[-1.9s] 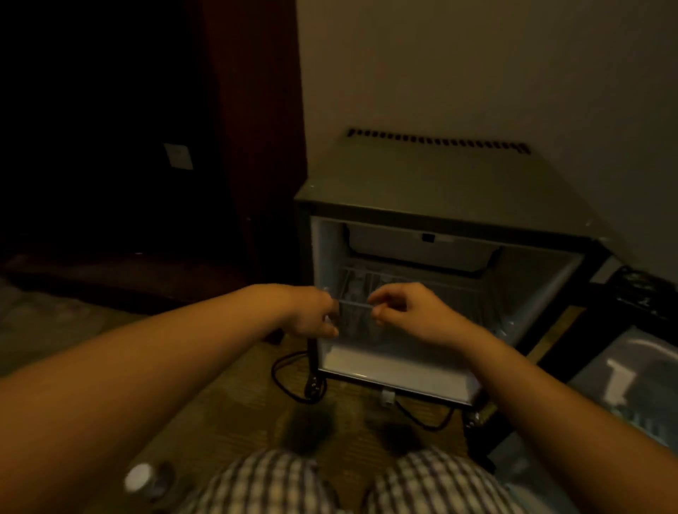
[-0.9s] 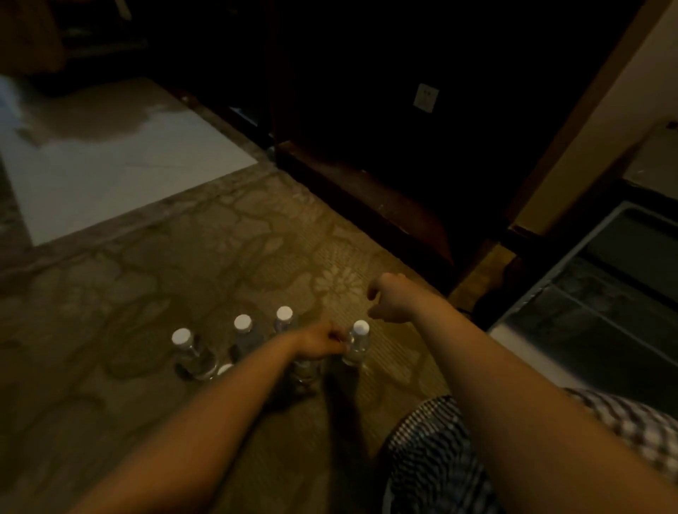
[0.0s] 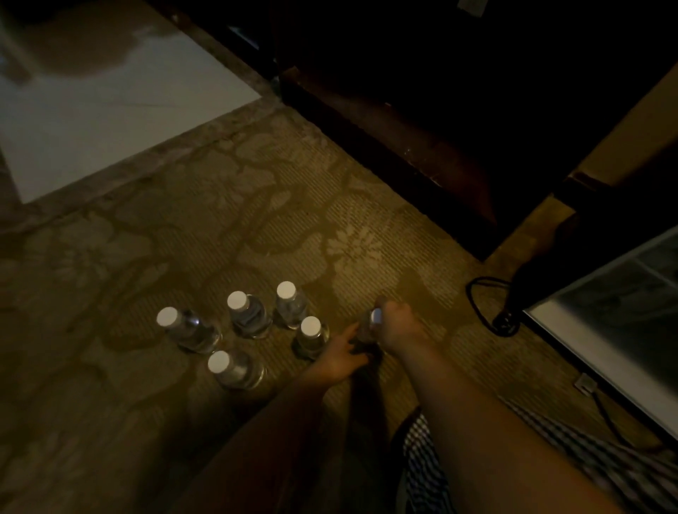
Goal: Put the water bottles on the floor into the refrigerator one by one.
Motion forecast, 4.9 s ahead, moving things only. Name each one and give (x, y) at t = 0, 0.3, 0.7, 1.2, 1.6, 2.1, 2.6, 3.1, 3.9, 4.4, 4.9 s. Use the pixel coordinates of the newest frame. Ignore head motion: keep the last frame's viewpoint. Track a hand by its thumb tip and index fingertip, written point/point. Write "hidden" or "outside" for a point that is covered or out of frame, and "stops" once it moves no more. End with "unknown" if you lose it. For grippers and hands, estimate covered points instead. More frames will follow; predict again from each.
clear water bottle with white cap: (370, 329) (378, 348) (402, 359) (591, 372) outside outside outside outside outside outside outside
left hand: (371, 361)/(369, 325) (378, 378)/(372, 333) (408, 394)/(405, 343) (569, 411)/(586, 362) outside outside outside (672, 388)/(668, 381) (643, 365)/(653, 352) (639, 363)/(640, 337) (642, 356)/(635, 345)
right hand: (372, 318)/(379, 311) (380, 331)/(389, 313) (403, 329)/(399, 306) outside unknown

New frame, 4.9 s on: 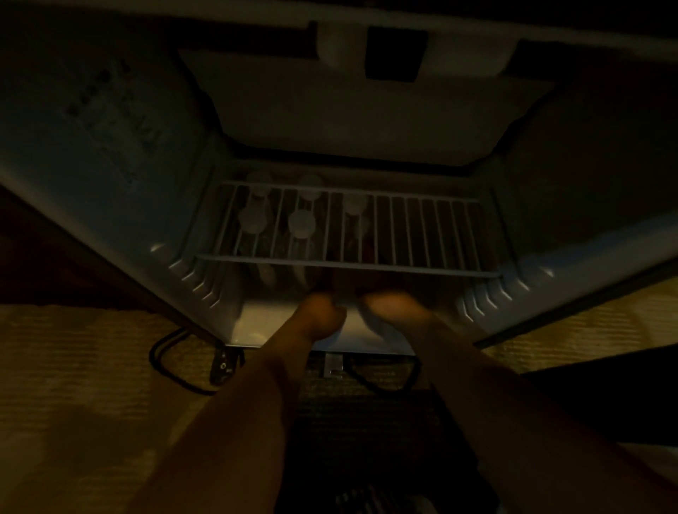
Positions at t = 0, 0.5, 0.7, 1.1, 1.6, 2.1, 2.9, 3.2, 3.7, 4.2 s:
clear water bottle with white cap: (353, 233) (355, 219) stops
left hand: (344, 307)/(341, 292) (336, 341)/(327, 317) (305, 357)/(297, 334) outside/(35, 384) unknown
right hand: (365, 291)/(368, 283) (364, 321)/(361, 297) (369, 342)/(359, 316) (109, 512)/(121, 364) unknown

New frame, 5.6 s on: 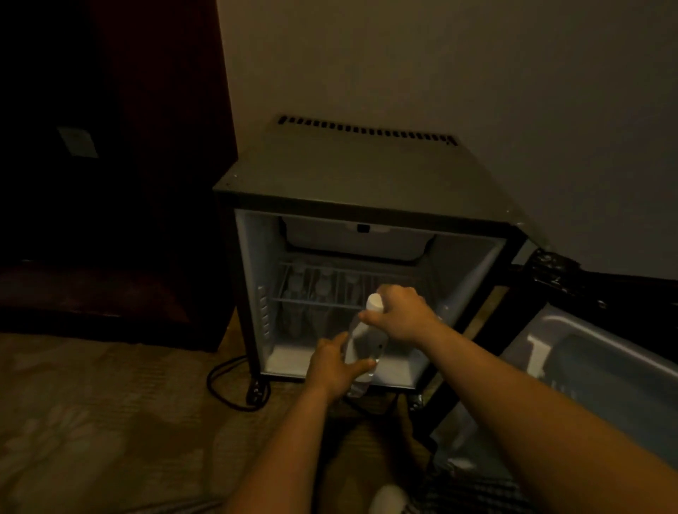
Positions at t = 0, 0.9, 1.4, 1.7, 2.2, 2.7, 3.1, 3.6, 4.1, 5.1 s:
clear water bottle with white cap: (366, 346) (349, 348) (346, 327) (348, 312) stops
left hand: (384, 361)/(361, 342) (339, 351)/(349, 352) (328, 339)/(343, 341) (337, 336)/(342, 335) (330, 344)/(334, 347) (302, 348)/(310, 355) (168, 288)/(179, 291) outside outside unknown
right hand: (357, 311)/(374, 306) (339, 344)/(351, 329) (341, 332)/(343, 331) (346, 334)/(346, 332) (352, 350)/(348, 346) (344, 347)/(342, 345) (243, 310)/(244, 300) outside outside outside

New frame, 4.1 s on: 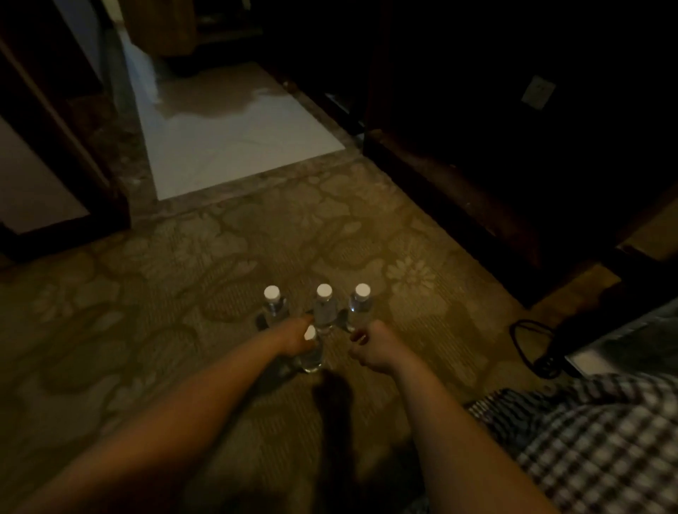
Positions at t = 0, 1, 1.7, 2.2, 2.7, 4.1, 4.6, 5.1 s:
clear water bottle with white cap: (310, 350) (378, 319) outside outside outside outside outside outside
left hand: (317, 341)/(322, 325) (385, 295)/(388, 271) outside outside outside outside unknown
right hand: (347, 348)/(346, 343) (367, 339)/(375, 287) outside outside outside outside outside outside

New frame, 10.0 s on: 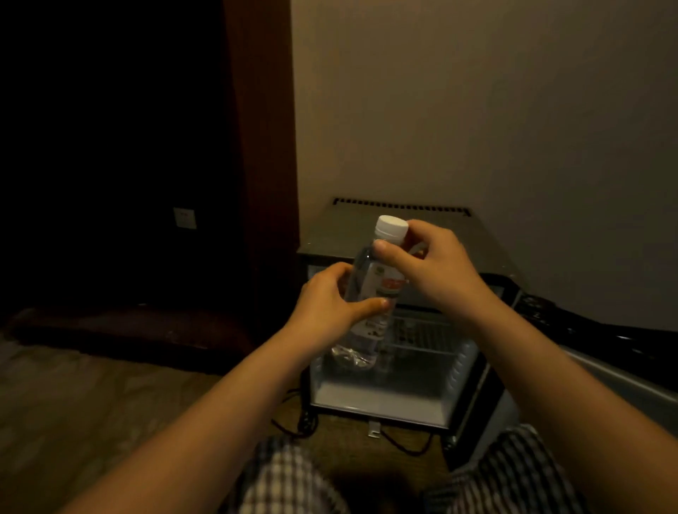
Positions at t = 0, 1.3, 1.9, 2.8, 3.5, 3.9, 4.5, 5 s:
clear water bottle with white cap: (372, 294) (408, 382) (402, 372) (411, 357) (409, 346) hidden hidden hidden
left hand: (389, 299)/(374, 275) (398, 387)/(401, 382) (395, 382)/(398, 377) (403, 370)/(403, 370) (390, 367)/(387, 378) (347, 325)/(336, 331) (48, 445)/(51, 440) outside
right hand: (372, 240)/(380, 241) (404, 367)/(416, 366) (403, 381)/(406, 376) (413, 377)/(412, 369) (399, 370)/(391, 371) (351, 321)/(344, 321) (86, 407)/(87, 398) outside

